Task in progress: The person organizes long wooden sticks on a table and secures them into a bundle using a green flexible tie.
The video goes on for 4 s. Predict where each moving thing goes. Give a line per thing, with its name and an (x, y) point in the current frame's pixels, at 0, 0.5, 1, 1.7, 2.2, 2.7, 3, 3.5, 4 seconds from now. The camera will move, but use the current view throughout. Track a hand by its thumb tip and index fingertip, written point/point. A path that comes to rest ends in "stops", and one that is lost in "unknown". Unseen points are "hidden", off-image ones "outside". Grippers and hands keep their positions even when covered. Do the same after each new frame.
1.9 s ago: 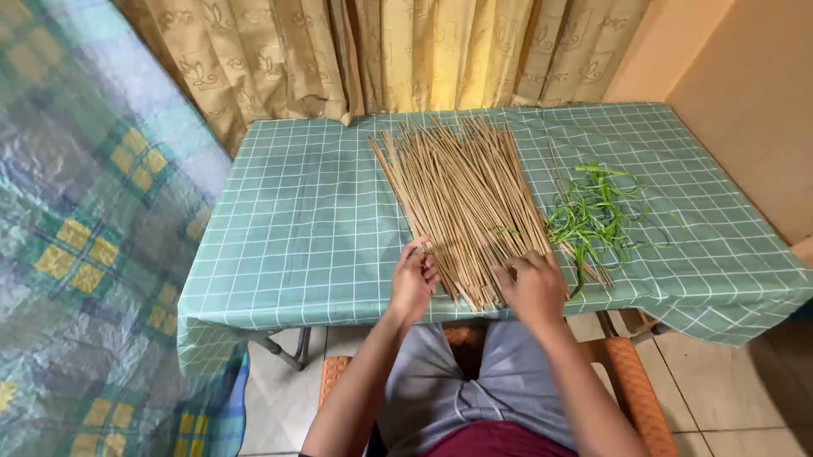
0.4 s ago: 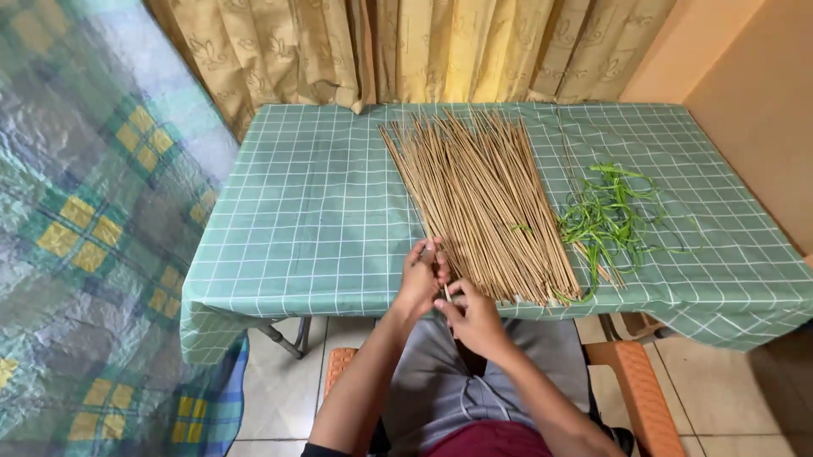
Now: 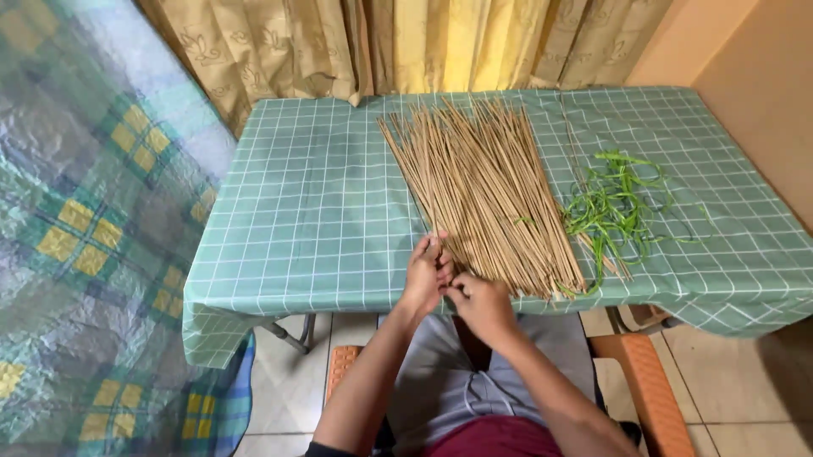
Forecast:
bunch of long wooden sticks: (426, 184) (420, 179) (417, 180) (418, 181) (430, 178) (424, 175) (423, 174) (420, 176) (409, 179)
left hand: (434, 237)/(445, 235) (429, 239)/(441, 236) (427, 238)/(444, 237) (433, 237)/(439, 243) (434, 236)/(446, 248) (429, 235)/(445, 248) (429, 237)/(443, 250) (432, 236)/(444, 250) (452, 256)/(440, 239)
right hand: (445, 294)/(451, 287) (476, 269)/(479, 267) (502, 264)/(498, 261) (450, 315)/(452, 301) (449, 297)/(467, 294) (484, 283)/(499, 286) (486, 280)/(494, 284) (498, 281)/(504, 250) (439, 330)/(435, 311)

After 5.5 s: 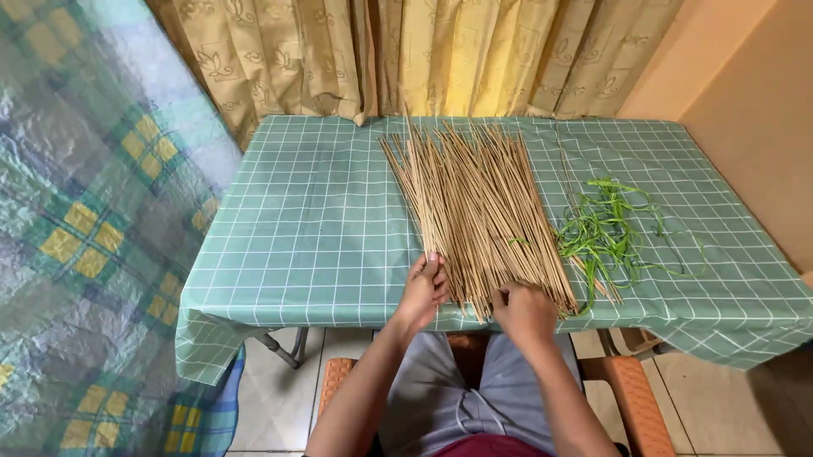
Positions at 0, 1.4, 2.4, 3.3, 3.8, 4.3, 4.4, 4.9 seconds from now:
bunch of long wooden sticks: (422, 193) (413, 182) (411, 183) (405, 195) (411, 192) (413, 176) (416, 175) (422, 177)
right hand: (494, 296)/(499, 297) (448, 292)/(459, 290) (523, 279)/(509, 259) (441, 315)/(446, 301) (445, 321)/(459, 306) (498, 286)/(510, 284) (503, 291)/(509, 289) (523, 273)/(518, 271)

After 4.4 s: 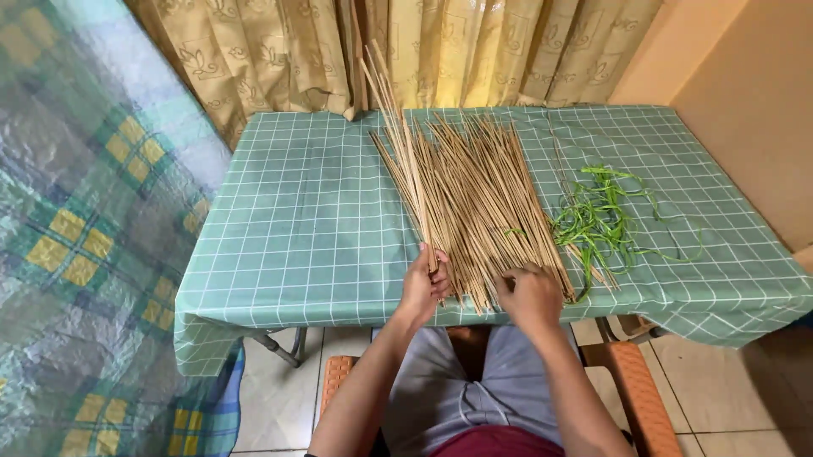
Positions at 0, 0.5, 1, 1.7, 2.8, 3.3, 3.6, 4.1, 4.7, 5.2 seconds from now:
bunch of long wooden sticks: (409, 169) (415, 170) (409, 157) (409, 182) (405, 167) (389, 171) (392, 186) (382, 163) (374, 157) (383, 153)
left hand: (419, 243)/(444, 260) (421, 242)/(447, 259) (443, 251)/(444, 265) (434, 249)/(443, 261) (420, 242)/(443, 258) (436, 245)/(443, 260) (441, 250)/(443, 252) (408, 241)/(426, 269) (404, 245)/(420, 272) (409, 249)/(427, 273)
right hand: (501, 282)/(506, 279) (520, 264)/(515, 261) (442, 299)/(448, 290) (447, 307)/(467, 303) (506, 275)/(504, 275) (447, 291)/(450, 292) (442, 311)/(448, 303) (449, 297)/(463, 305) (540, 268)/(543, 269) (563, 257)/(557, 256)

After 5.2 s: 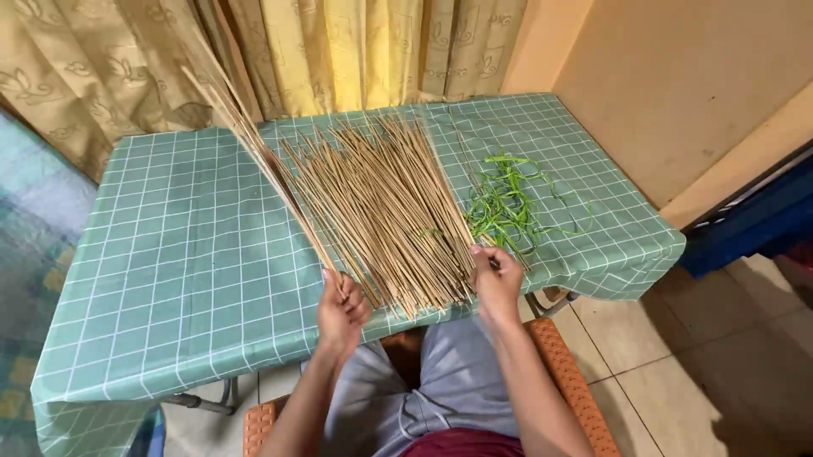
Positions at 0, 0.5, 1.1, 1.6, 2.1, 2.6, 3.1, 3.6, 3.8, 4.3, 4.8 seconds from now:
bunch of long wooden sticks: (273, 171) (359, 169) (314, 161) (335, 177) (316, 180) (316, 175) (326, 176) (339, 175) (329, 184) (339, 192) (334, 179)
left hand: (321, 271)/(344, 293) (391, 240)/(408, 254) (344, 235)/(378, 251) (366, 247)/(393, 268) (340, 251)/(362, 273) (343, 249)/(363, 270) (346, 251)/(370, 270) (362, 255)/(377, 276) (356, 255)/(370, 275) (362, 256)/(378, 269) (344, 254)/(368, 278)
right hand: (475, 253)/(470, 252) (416, 307)/(414, 312) (409, 334)/(405, 310) (413, 320)/(420, 305) (427, 268)/(430, 268) (426, 268)/(422, 250) (417, 256)/(415, 238) (376, 321)/(397, 321) (386, 357)/(406, 344) (374, 318)/(391, 314) (424, 281)/(430, 269)

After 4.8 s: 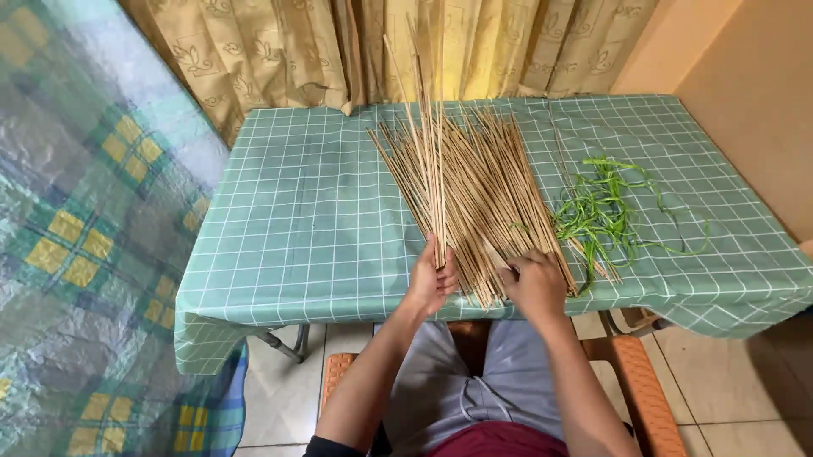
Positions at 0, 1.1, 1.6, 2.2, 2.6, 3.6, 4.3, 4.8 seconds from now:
bunch of long wooden sticks: (432, 163) (432, 162) (422, 165) (431, 158) (412, 169) (427, 161) (428, 158) (433, 166)
left hand: (431, 234)/(450, 260) (431, 229)/(458, 251) (446, 241)/(448, 256) (447, 236)/(449, 251) (444, 232)/(442, 268) (427, 233)/(446, 262) (428, 234)/(454, 258) (448, 237)/(462, 251)
right hand: (501, 274)/(510, 264) (487, 266)/(486, 274) (445, 303)/(453, 287) (460, 293)/(465, 280) (447, 312)/(459, 306) (479, 277)/(487, 278) (511, 266)/(506, 270) (459, 292)/(459, 298)

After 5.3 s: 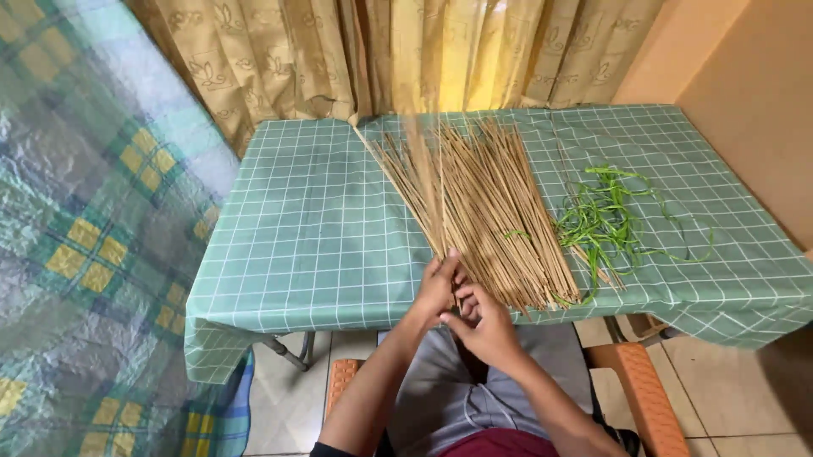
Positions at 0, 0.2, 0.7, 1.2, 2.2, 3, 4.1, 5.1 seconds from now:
bunch of long wooden sticks: (427, 184) (410, 182) (423, 179) (440, 172) (436, 170) (438, 161) (441, 160) (435, 167)
left hand: (454, 248)/(459, 267) (447, 246)/(448, 256) (425, 240)/(451, 258) (446, 247)/(462, 264) (446, 250)/(457, 260) (453, 244)/(460, 262) (435, 244)/(460, 269) (443, 243)/(456, 266)
right hand: (444, 316)/(459, 296) (455, 322)/(458, 297) (455, 307)/(469, 299) (454, 304)/(467, 300) (514, 280)/(515, 280) (513, 271)/(533, 240) (457, 307)/(469, 282) (486, 269)/(488, 270)

